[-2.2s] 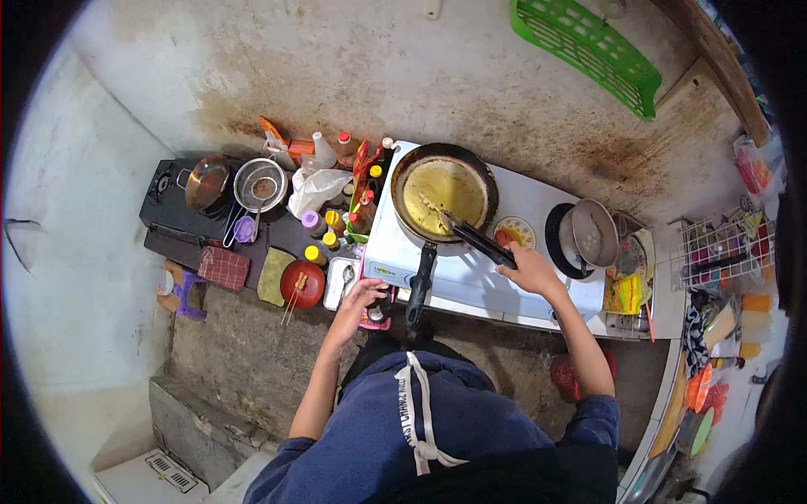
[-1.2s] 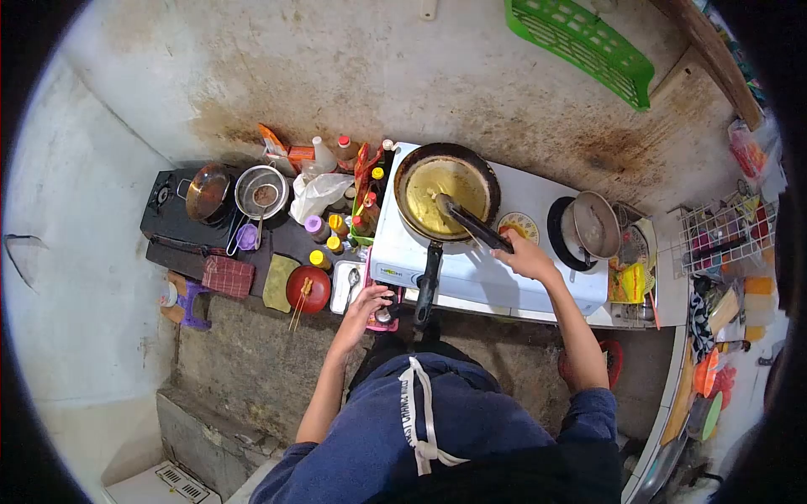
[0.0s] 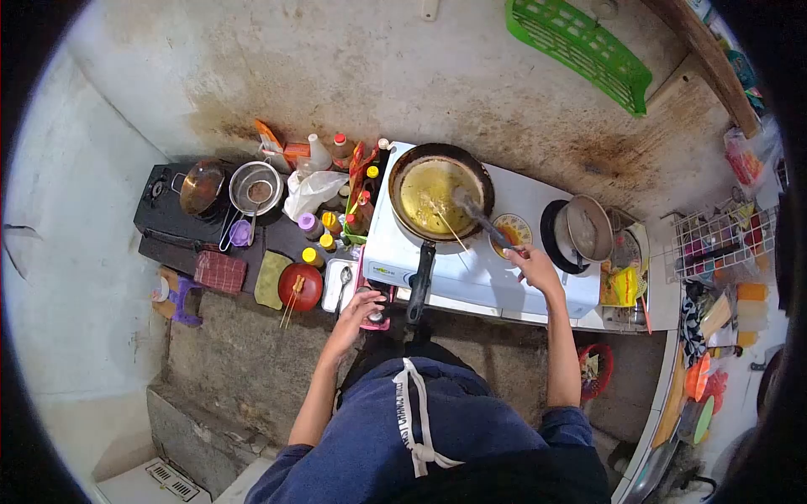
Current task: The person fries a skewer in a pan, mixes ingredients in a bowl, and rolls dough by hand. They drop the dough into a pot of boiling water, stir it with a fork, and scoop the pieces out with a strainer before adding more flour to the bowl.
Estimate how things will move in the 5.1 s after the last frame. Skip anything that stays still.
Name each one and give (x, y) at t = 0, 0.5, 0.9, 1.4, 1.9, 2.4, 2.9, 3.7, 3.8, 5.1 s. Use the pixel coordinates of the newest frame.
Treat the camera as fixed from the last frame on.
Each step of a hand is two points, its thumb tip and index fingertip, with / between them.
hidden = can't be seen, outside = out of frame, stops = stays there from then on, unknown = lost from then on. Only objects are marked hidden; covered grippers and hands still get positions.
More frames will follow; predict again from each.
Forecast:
left hand: (371, 303)/(378, 295) (404, 324)/(400, 303) (401, 324)/(402, 310) (400, 326)/(401, 313) (400, 328)/(400, 315) (398, 327)/(400, 315) (483, 298)/(481, 293) (471, 261)/(474, 262) (467, 263)/(470, 264) (459, 267)/(460, 266)

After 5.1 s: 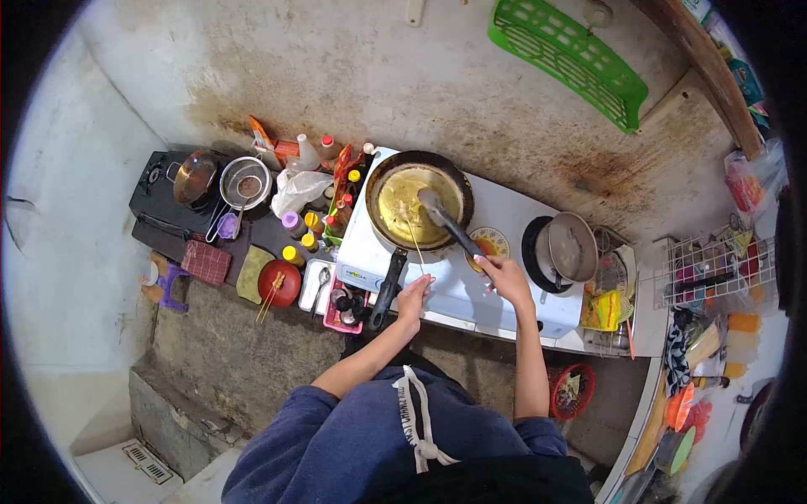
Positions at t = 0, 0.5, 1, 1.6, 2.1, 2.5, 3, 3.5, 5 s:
black-handled metal tongs: (454, 229) (457, 227) (456, 226) (446, 227) (459, 233) (471, 238) (555, 259) (583, 266) (585, 278)
bamboo skewer with food: (415, 239) (414, 238) (414, 237) (417, 242) (423, 245) (422, 242) (427, 240) (438, 258) (490, 286)
red plastic spoon: (484, 248) (484, 248) (484, 248) (484, 248) (484, 248) (484, 248) (484, 248) (484, 248) (507, 257)
left hand: (428, 278)/(430, 277) (427, 277)/(431, 275) (426, 276)/(428, 274) (428, 281)/(428, 279) (429, 278)/(426, 275) (422, 275)/(424, 274) (428, 274)/(430, 272) (428, 287)/(430, 283) (462, 317)/(464, 314)
right hand: (478, 257)/(482, 270) (480, 257)/(482, 269) (481, 257)/(481, 268) (473, 257)/(477, 268) (484, 262)/(484, 270) (483, 266)/(497, 255) (542, 293)/(564, 287) (565, 294)/(590, 292) (544, 265)/(532, 262)

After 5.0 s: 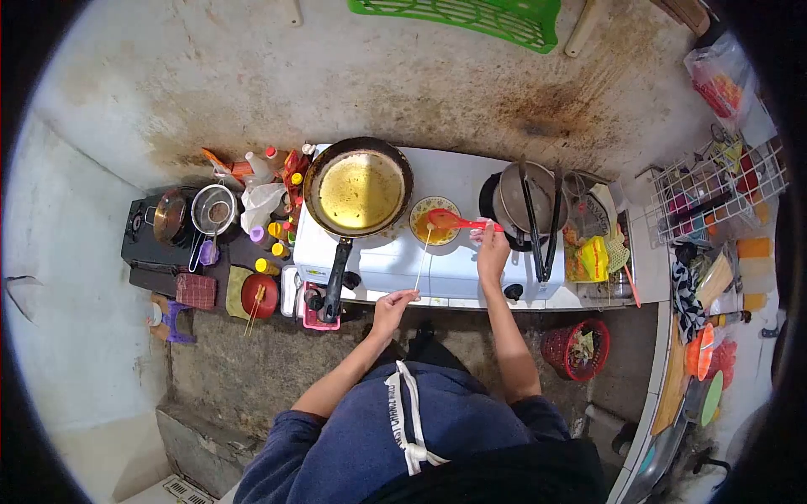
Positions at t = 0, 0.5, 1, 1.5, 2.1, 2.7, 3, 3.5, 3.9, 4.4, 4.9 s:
bamboo skewer with food: (424, 257) (414, 256) (415, 254) (419, 252) (413, 252) (412, 245) (410, 243) (408, 244) (407, 247) (413, 249) (416, 250)
left hand: (412, 294)/(417, 291) (404, 296)/(409, 294) (404, 289)/(411, 289) (410, 285)/(414, 290) (403, 286)/(403, 287) (390, 273)/(388, 270) (390, 271)/(388, 267) (391, 275)/(389, 270) (390, 276)/(388, 271) (398, 282)/(393, 281) (404, 286)/(404, 282)
right hand: (491, 222)/(479, 222) (469, 223)/(466, 218) (490, 221)/(478, 222) (478, 224)/(472, 227) (468, 217)/(467, 218) (462, 219)/(464, 212) (459, 215)/(462, 206) (466, 208)/(469, 198) (455, 214)/(455, 206) (457, 216)/(457, 208) (463, 223)/(462, 218)

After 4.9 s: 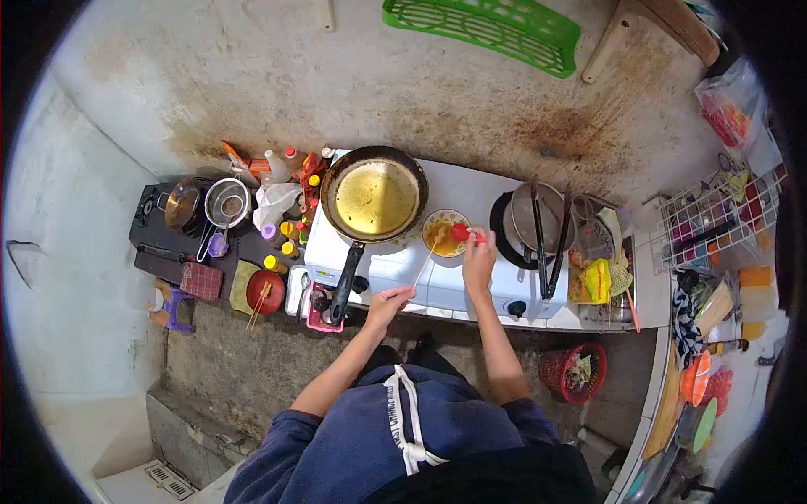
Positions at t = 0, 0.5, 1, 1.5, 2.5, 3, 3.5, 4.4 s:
black-handled metal tongs: (550, 244) (550, 244) (550, 244) (548, 240) (408, 233) (388, 207) (388, 196) (381, 197)
bamboo skewer with food: (426, 260) (421, 259) (372, 232) (385, 235) (385, 235) (374, 216) (378, 211) (367, 210)
left hand: (412, 292)/(412, 289) (408, 296)/(412, 289) (381, 259)/(379, 254) (418, 325)/(423, 311) (364, 319)/(369, 302) (324, 310)/(323, 297) stops
right hand: (474, 236)/(473, 232) (466, 247)/(474, 238) (465, 269)/(485, 260) (539, 277)/(571, 269) (439, 261)/(463, 249) (421, 224)/(439, 208) (416, 211)/(442, 207) (415, 215)/(432, 232)

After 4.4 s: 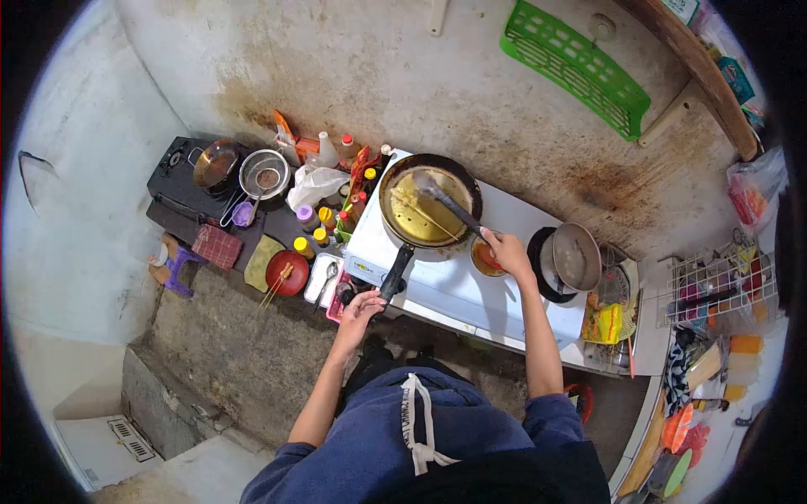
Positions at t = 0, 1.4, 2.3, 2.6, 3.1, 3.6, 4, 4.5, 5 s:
black-handled metal tongs: (453, 207) (456, 212) (559, 246) (591, 270) (606, 282) (644, 377) (678, 443) (689, 418) (663, 380)
left hand: (376, 305)/(378, 294) (385, 319)/(370, 295) (449, 337)/(459, 319) (484, 359)/(494, 343) (535, 382)/(542, 372) (600, 403)/(594, 409) (614, 412)/(619, 404) (607, 376)/(609, 359) (605, 371)/(609, 356)
right hand: (482, 231)/(489, 249) (484, 233)/(490, 251) (555, 284)/(570, 287) (580, 304)/(597, 308) (593, 319)/(602, 317) (614, 404)/(612, 400) (645, 449)/(648, 446) (663, 429)/(666, 428) (652, 412)/(655, 406)

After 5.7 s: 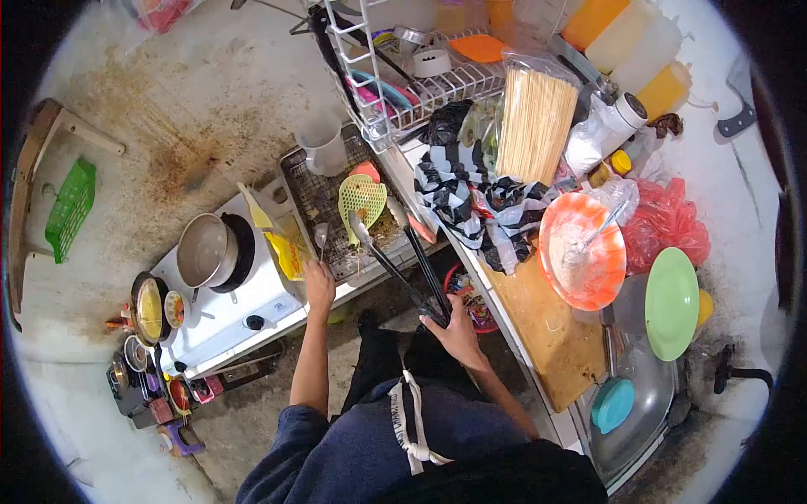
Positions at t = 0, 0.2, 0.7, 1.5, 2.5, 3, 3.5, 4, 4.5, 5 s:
black-handled metal tongs: (406, 268) (406, 265) (417, 259) (623, 281) (372, 241) (373, 237) (374, 245) stops
small metal mesh strainer: (322, 236) (318, 224) (334, 216) (486, 190) (285, 283) (250, 290) (250, 279) (255, 281) (266, 261) (290, 238)
left hand: (325, 263)/(320, 264) (318, 261)/(313, 263) (320, 275)/(330, 281) (444, 263)/(455, 271) (288, 344)/(301, 352) (264, 356)/(260, 362) (261, 345)/(255, 352) (264, 345)/(259, 353) (269, 332)/(262, 337) (283, 315)/(276, 317)
right hand: (425, 319)/(450, 296) (425, 318)/(447, 296) (446, 324)/(459, 304) (595, 356)/(612, 343) (384, 281)/(404, 264) (375, 270)/(402, 255) (395, 259)/(406, 249) (408, 224)/(411, 222) (338, 178)/(337, 160) (330, 176)/(327, 157)

